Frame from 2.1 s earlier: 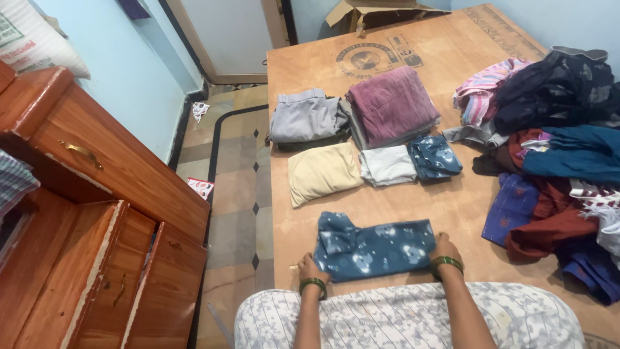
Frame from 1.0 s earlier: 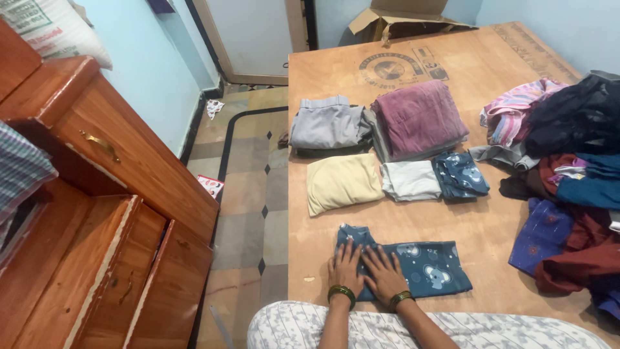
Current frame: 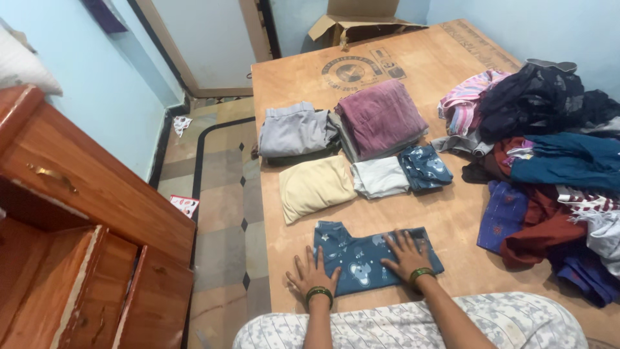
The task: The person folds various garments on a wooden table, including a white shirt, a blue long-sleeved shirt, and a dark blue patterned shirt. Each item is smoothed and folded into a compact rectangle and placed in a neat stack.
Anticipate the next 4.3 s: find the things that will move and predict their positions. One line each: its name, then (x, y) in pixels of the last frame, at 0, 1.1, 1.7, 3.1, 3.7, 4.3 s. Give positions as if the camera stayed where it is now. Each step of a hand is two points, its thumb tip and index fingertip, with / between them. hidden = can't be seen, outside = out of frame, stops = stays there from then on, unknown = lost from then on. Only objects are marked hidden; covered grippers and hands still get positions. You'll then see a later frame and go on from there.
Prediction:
blue koala and star patterned shirt: (376, 260) (377, 259) (377, 263) (380, 262) (379, 263) (402, 258)
left hand: (339, 269)/(318, 246) (330, 230)/(318, 220) (336, 277)/(344, 269) (330, 264)/(313, 248) (329, 269)/(308, 259) (375, 259)/(363, 238)
right hand: (378, 261)/(382, 233) (361, 278)/(372, 243) (360, 281)/(371, 246) (357, 269)/(352, 245) (345, 290)/(350, 255) (387, 263)/(382, 265)

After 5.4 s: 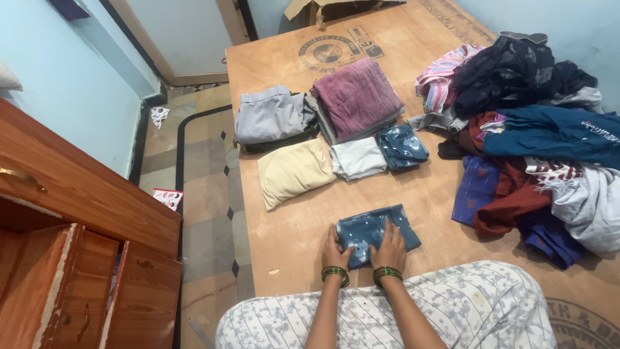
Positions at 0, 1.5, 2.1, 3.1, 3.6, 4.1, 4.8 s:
blue koala and star patterned shirt: (376, 235) (387, 224) (411, 182) (405, 136) (408, 135) (415, 137) (420, 124)
left hand: (353, 250)/(331, 226) (385, 224)/(383, 217) (394, 168)/(394, 166) (406, 141)/(388, 149) (414, 140)/(388, 160) (403, 139)/(378, 135) (419, 145)/(410, 106)
right hand: (371, 248)/(387, 224) (412, 220)/(409, 220) (424, 180)/(422, 159) (427, 159)/(428, 151) (436, 157)/(432, 154) (435, 157)/(433, 155) (411, 165)/(401, 163)

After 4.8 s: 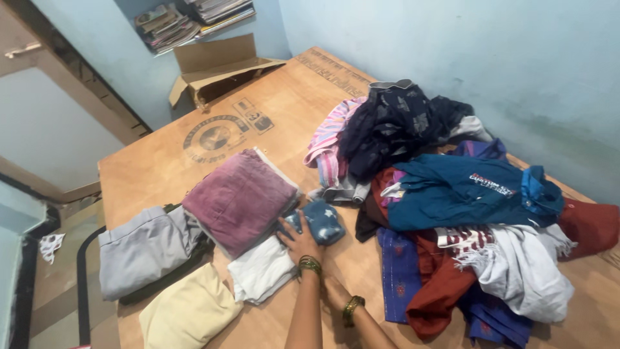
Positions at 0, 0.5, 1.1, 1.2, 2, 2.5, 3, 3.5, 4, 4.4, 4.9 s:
teal long-sleeved shirt: (470, 191) (470, 191) (441, 208) (399, 244) (320, 337) outside outside outside outside (274, 308) outside
left hand: (326, 246)/(298, 207) (381, 307)/(342, 278) outside/(331, 332) outside/(320, 344) outside outside outside outside outside outside outside
right hand: (325, 270)/(315, 268) (419, 233)/(446, 220) (427, 265)/(412, 255) (381, 299)/(362, 290) outside outside outside outside outside/(344, 348) (368, 299)/(373, 274) (368, 334)/(399, 314)

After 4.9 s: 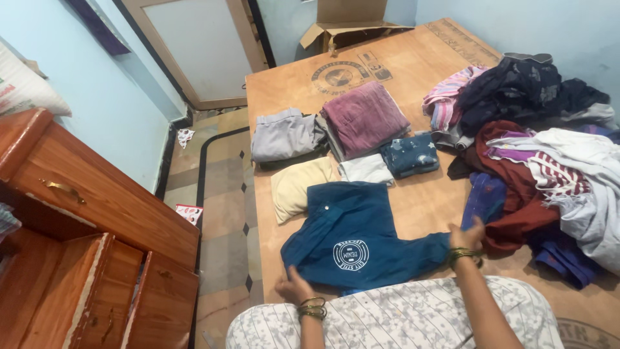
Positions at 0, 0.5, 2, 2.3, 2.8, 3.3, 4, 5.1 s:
teal long-sleeved shirt: (356, 240) (360, 247) (356, 251) (357, 250) (356, 249) (363, 246) (352, 253) (384, 247)
left hand: (287, 266)/(282, 271) (368, 311)/(357, 260) (375, 301)/(353, 260) (320, 241)/(309, 250) (369, 278)/(352, 246) (394, 280)/(374, 244) (339, 272)/(312, 262) (342, 258)/(336, 248)
right hand: (450, 222)/(481, 214) (371, 285)/(373, 256) (341, 221)/(334, 207) (364, 215)/(366, 197) (392, 231)/(402, 212) (444, 246)/(458, 255) (338, 297)/(334, 291) (422, 250)/(427, 234)

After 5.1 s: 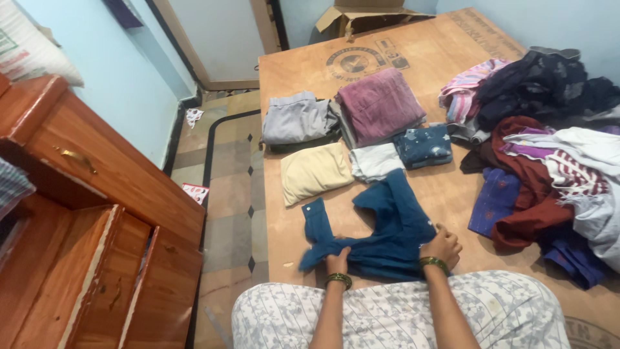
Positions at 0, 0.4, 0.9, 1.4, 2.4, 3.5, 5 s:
teal long-sleeved shirt: (392, 235) (390, 233) (385, 235) (385, 232) (368, 235) (376, 233) (386, 227)
left hand: (349, 244)/(343, 233) (335, 260)/(329, 257) (299, 251)/(271, 242) (293, 231)/(285, 233) (259, 240)/(256, 232) (334, 248)/(330, 227) (366, 196)/(357, 181)
right hand: (430, 240)/(436, 224) (354, 275)/(351, 244) (349, 270)/(349, 246) (354, 262)/(353, 237) (404, 263)/(394, 244) (386, 264)/(395, 238) (377, 280)/(379, 233)

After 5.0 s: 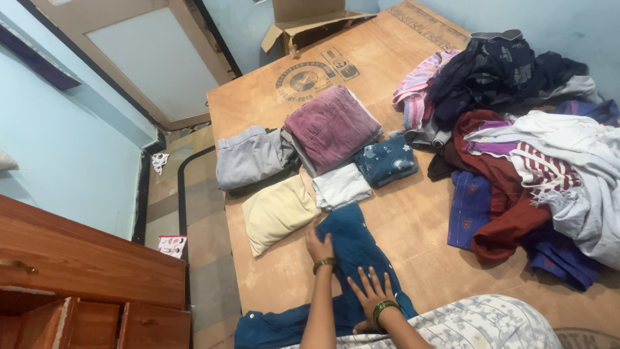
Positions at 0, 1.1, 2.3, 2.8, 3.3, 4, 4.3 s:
teal long-sleeved shirt: (356, 267) (354, 279) (350, 283) (355, 280) (351, 276) (351, 271) (347, 271)
left hand: (331, 234)/(318, 219) (375, 316)/(356, 276) (265, 309)/(231, 312) (332, 230)/(290, 221) (341, 254)/(319, 230) (373, 301)/(347, 276) (349, 292)/(332, 273)
right hand: (355, 334)/(350, 276) (395, 300)/(387, 270) (358, 324)/(345, 302) (385, 308)/(383, 299) (374, 304)/(378, 310) (396, 291)/(404, 285) (394, 308)/(394, 286)

